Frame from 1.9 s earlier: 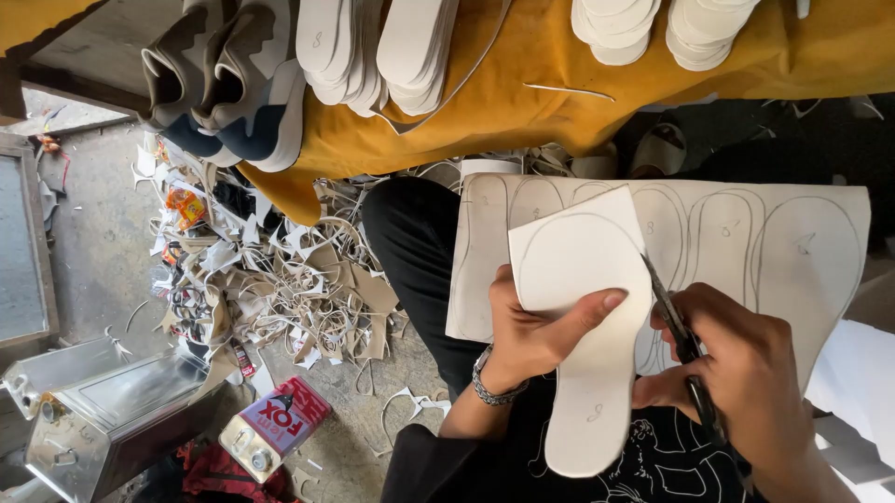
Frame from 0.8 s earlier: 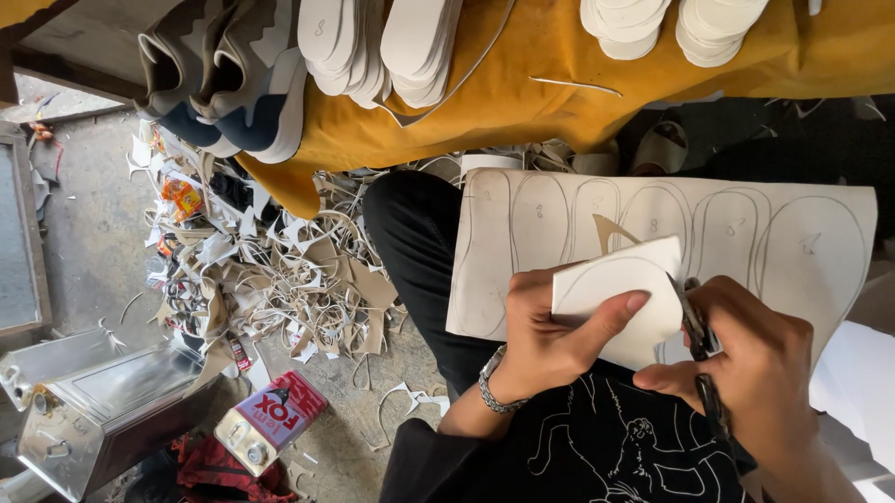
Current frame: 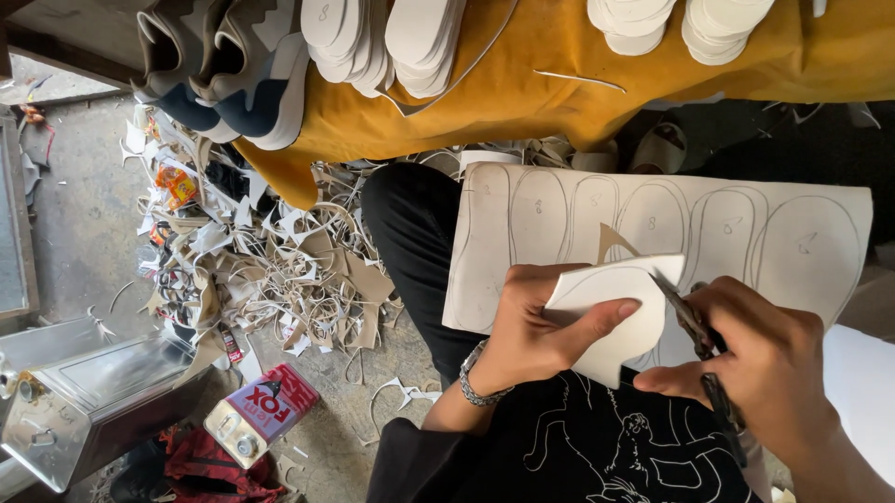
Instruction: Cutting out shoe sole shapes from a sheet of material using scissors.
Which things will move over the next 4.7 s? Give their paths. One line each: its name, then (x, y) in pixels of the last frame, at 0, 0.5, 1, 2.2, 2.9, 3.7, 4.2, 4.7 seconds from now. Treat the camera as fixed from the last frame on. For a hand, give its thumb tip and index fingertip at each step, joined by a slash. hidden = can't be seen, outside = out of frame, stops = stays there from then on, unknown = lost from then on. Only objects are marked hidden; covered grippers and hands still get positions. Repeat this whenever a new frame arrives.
black-handled metal scissors: (699, 338) (706, 335) (709, 335) (704, 332) (683, 331) (700, 334) stops
white insole piece marked 8: (618, 316) (623, 319) (602, 332) (563, 301) (519, 303) (497, 289) (495, 286) (496, 281)
tan looped offcut strip: (611, 239) (625, 252) (630, 242) (626, 236) (619, 231) (626, 235) (624, 234) (627, 244)
left hand: (636, 306)/(586, 331) (637, 304)/(600, 323) (629, 316)/(572, 323) (570, 302)/(584, 292) (624, 294)/(633, 325) (579, 314)/(617, 308) (617, 317)/(606, 328) (616, 314)/(604, 318)
right hand: (636, 377)/(696, 321) (642, 379)/(723, 339) (644, 381)/(723, 335) (647, 340)/(700, 332) (628, 355)/(673, 336) (633, 359)/(697, 327) (635, 368)/(702, 337) (635, 361)/(711, 334)

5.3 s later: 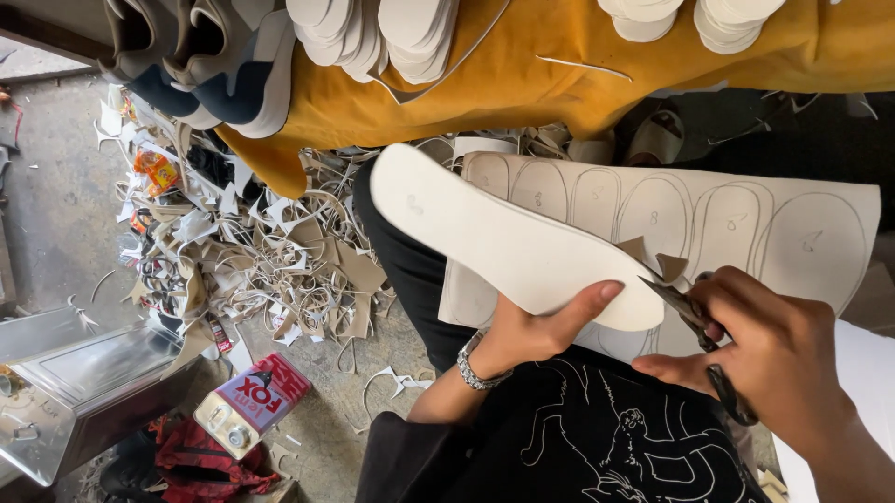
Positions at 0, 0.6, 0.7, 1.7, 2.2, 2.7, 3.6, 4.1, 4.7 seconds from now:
black-handled metal scissors: (702, 327) (698, 325) (698, 324) (701, 320) (692, 318) (695, 315) (684, 324) stops
white insole piece marked 8: (515, 249) (510, 256) (510, 255) (548, 248) (538, 260) (546, 259) (577, 269) (585, 273) (595, 267)
left hand: (609, 294)/(606, 283) (621, 304)/(606, 294) (622, 302)/(604, 295) (612, 313)/(611, 279) (600, 281)/(581, 306) (609, 290)/(604, 300) (585, 263)/(561, 317) (592, 270)/(561, 323) (610, 273)/(574, 319)
right hand: (631, 358)/(715, 335) (636, 371)/(705, 326) (637, 367)/(711, 331) (632, 354)/(712, 322) (625, 355)/(704, 325) (619, 356)/(709, 318) (616, 360)/(694, 321) (611, 357)/(690, 317) (611, 351)/(690, 319)

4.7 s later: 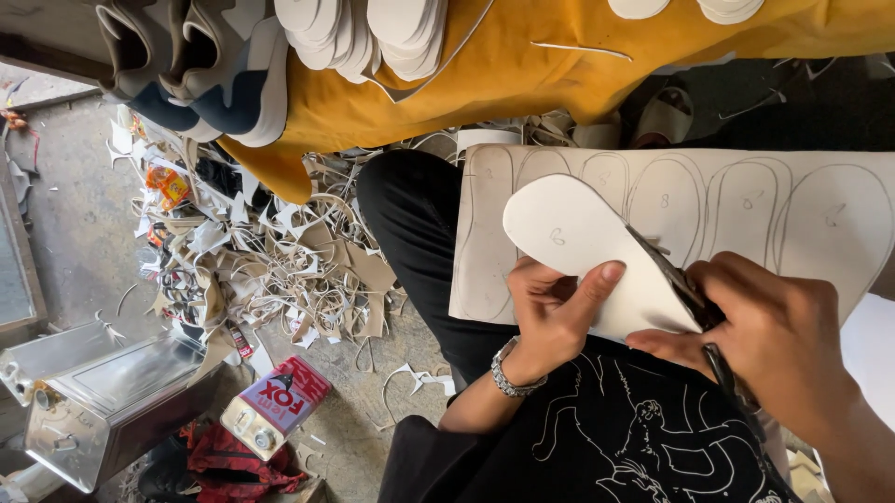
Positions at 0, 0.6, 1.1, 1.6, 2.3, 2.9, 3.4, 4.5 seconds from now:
black-handled metal scissors: (695, 305) (692, 300) (689, 283) (685, 260) (628, 192) (709, 145) (725, 136) (657, 160)
white insole piece marked 8: (601, 257) (605, 255) (605, 239) (612, 221) (520, 191) (609, 212) (612, 192) outside
tan looped offcut strip: (650, 243) hidden hidden hidden (619, 275) (625, 282) stops
left hand: (618, 262)/(583, 311) (624, 265)/(587, 307) (623, 253)/(581, 295) (632, 232)/(605, 267) (528, 188)/(517, 214) (535, 264)/(532, 240) (597, 237)/(597, 210) outside
right hand: (624, 341)/(705, 304) (619, 339)/(700, 299) (619, 325)/(695, 285) (622, 306)/(682, 254) (611, 212)/(592, 199) (665, 164)/(669, 144) (726, 112)/(664, 119) (653, 146)/(601, 160)

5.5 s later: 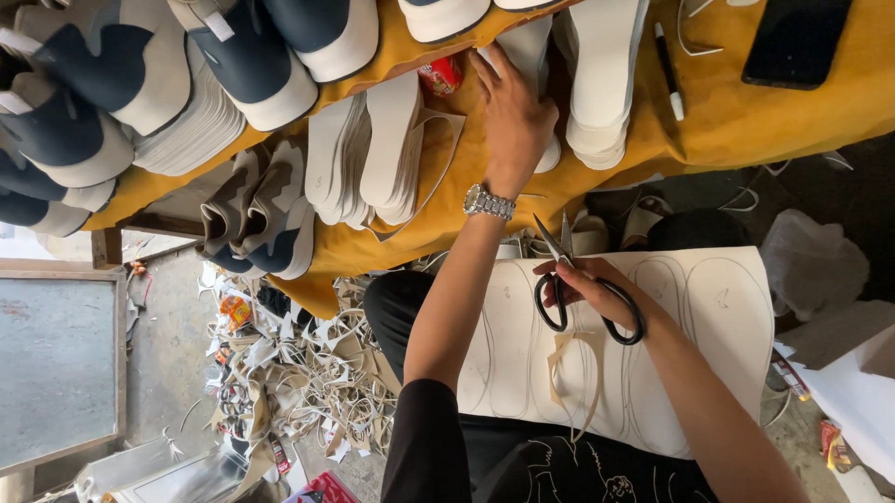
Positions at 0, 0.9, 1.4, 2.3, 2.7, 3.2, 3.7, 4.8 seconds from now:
black-handled metal scissors: (573, 274) (569, 273) (569, 276) (663, 243) (663, 239) (663, 245) outside outside
white insole piece marked 8: (529, 63) (534, 85) (534, 91) hidden hidden hidden hidden hidden
tan looped offcut strip: (576, 373) (576, 373) (576, 373) (602, 364) (340, 317) (387, 303) stops
left hand: (543, 106)/(486, 46) (532, 60)/(526, 68) (532, 75)/(523, 61) (590, 402)/(591, 351) (385, 352)/(375, 332) (582, 437)/(579, 445) (645, 472)/(646, 453) (708, 420)/(711, 413)
right hand: (557, 265)/(535, 277) (547, 267)/(531, 280) (545, 273)/(531, 283) (649, 240)/(623, 239) (655, 233)/(631, 237) (676, 233)/(635, 244) outside/(834, 376) outside

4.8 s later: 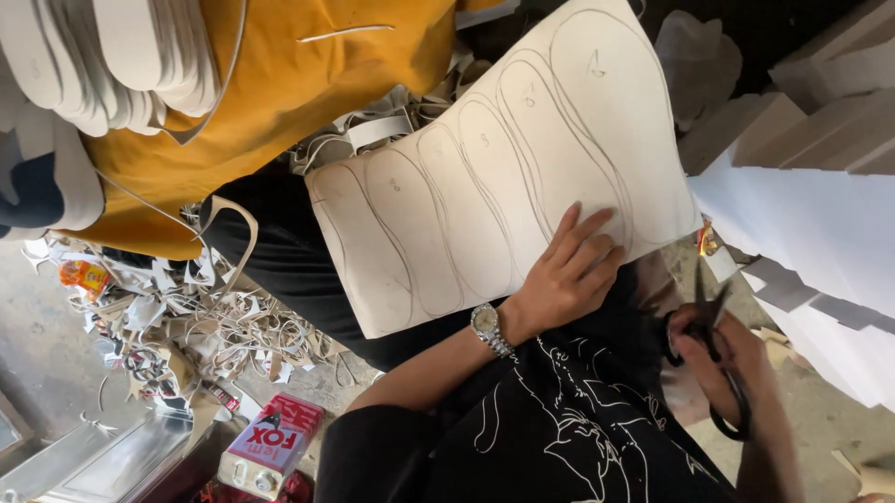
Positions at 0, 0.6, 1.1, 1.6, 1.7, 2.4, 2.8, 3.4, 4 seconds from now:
black-handled metal scissors: (705, 342) (661, 327) (654, 316) (652, 309) (651, 307) (646, 297) (648, 289) (647, 280) (654, 263)
sheet with traced sole outlines: (503, 196) (501, 194) (497, 191) (492, 191) (490, 192) (488, 190) stops
left hand: (618, 260)/(620, 253) (613, 270)/(619, 261) (616, 269)/(618, 272) (614, 268)/(613, 277) (614, 269)/(613, 277) (610, 287)/(616, 283) (607, 290)/(617, 282) (604, 292)/(612, 286) (606, 285)/(611, 285)
right hand: (679, 340)/(672, 329) (621, 329)/(636, 318) (615, 317)/(633, 309) (611, 312)/(643, 320) (610, 313)/(642, 320) (614, 300)/(633, 306) (619, 295)/(635, 302) (614, 283)/(643, 293) (613, 273)/(657, 277)

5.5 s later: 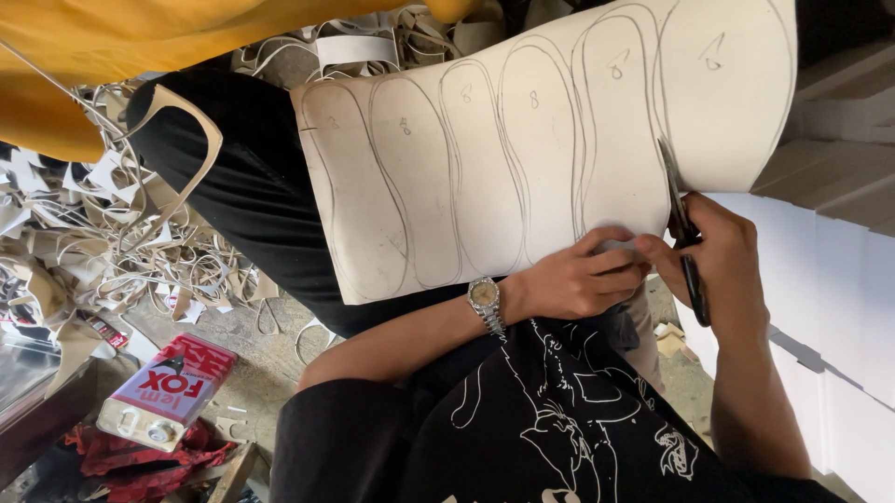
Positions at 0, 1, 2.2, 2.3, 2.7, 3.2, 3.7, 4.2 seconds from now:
black-handled metal scissors: (681, 226) (701, 239) (694, 217) (692, 214) (689, 201) (684, 183) (687, 168) (689, 154)
sheet with traced sole outlines: (534, 165) (554, 188) stops
left hand: (640, 278)/(634, 280) (658, 303)/(651, 309) (664, 302)/(649, 306) (665, 303)/(648, 305) (665, 302)/(647, 305) (664, 304)/(654, 301) (664, 304)/(652, 302) (659, 303)/(646, 304)
right hand: (634, 236)/(698, 246) (657, 243)/(709, 264) (651, 222)/(691, 240) (649, 216)/(694, 238) (655, 201)/(690, 232) (644, 182)/(687, 213) (642, 167)/(696, 197) (637, 145)/(704, 183)

